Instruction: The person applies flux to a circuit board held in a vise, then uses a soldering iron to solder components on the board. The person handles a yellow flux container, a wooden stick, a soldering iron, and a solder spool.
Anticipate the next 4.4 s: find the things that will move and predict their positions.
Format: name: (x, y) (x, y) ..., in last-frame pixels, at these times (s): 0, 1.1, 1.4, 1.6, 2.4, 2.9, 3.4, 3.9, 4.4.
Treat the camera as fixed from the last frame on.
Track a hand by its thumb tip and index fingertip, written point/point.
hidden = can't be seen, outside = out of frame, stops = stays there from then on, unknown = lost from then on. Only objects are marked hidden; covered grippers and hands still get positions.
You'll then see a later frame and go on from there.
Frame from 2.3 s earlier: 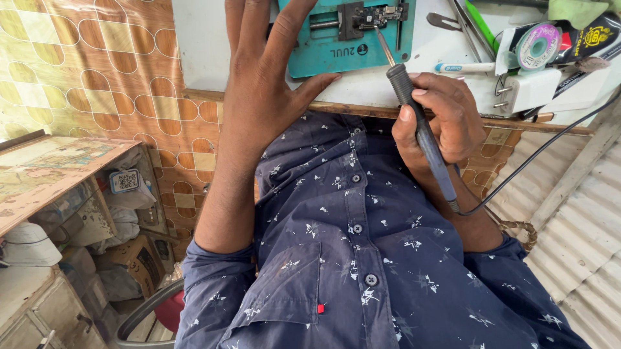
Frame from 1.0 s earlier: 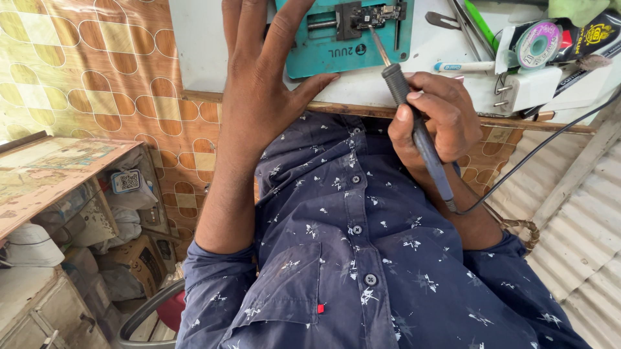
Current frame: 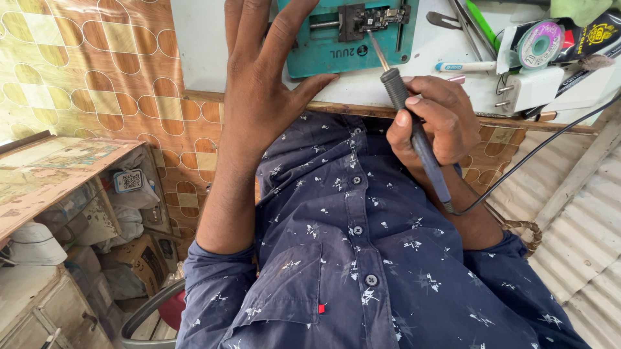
gray and blue soldering iron: (412, 126) (411, 126) (413, 127) (417, 128) (423, 126) (432, 124) (423, 124) stops
right hand: (399, 105)/(417, 98) (399, 104)/(416, 98) (400, 104)/(418, 98) (405, 105)/(423, 100) (416, 105)/(434, 95) (408, 99)/(431, 85) (396, 96)/(420, 85) stops

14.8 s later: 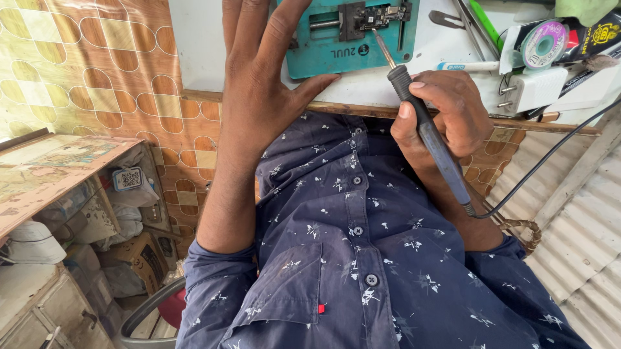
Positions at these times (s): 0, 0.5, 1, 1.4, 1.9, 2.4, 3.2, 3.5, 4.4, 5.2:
gray and blue soldering iron: (423, 124) (422, 123) (421, 124) (421, 124) (424, 123) (423, 122) (424, 123) (427, 121) (456, 118) hidden
right hand: (399, 98)/(419, 84) (397, 98)/(417, 84) (396, 98)/(417, 84) (394, 97)/(415, 83) (396, 97)/(417, 82) (396, 94)/(416, 80) (398, 96)/(421, 80) (401, 97)/(424, 81) (442, 105)/(465, 81) outside

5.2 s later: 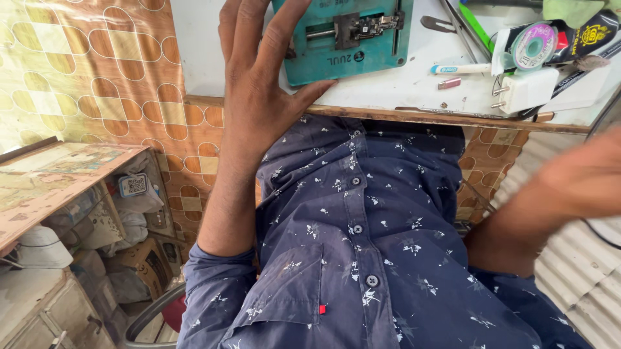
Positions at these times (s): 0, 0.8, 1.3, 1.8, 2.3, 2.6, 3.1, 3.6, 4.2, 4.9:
right hand: outside (401, 100)/(428, 85) (392, 99)/(418, 87) (396, 99)/(421, 84) (387, 100)/(413, 86) (393, 99)/(420, 84) (390, 101)/(417, 85) (393, 98)/(419, 84) (400, 97)/(426, 83) (392, 100)/(417, 85)

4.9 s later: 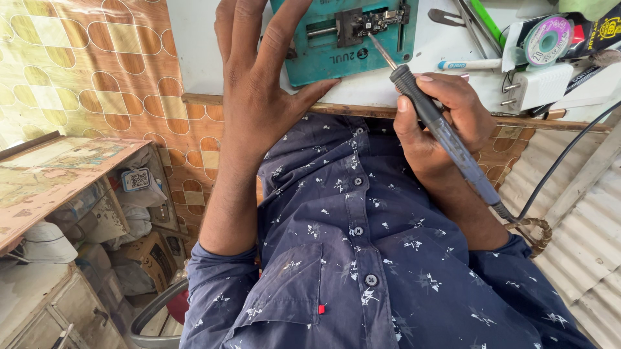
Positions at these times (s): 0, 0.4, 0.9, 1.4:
gray and blue soldering iron: (437, 123) (446, 122) (498, 107) hidden
left hand: (331, 85)/(303, 8) (327, 87)/(304, 9) (334, 84)/(295, 1) (319, 71)/outside
right hand: (397, 96)/(423, 80) (409, 97)/(437, 84) (491, 99)/(515, 79) unknown

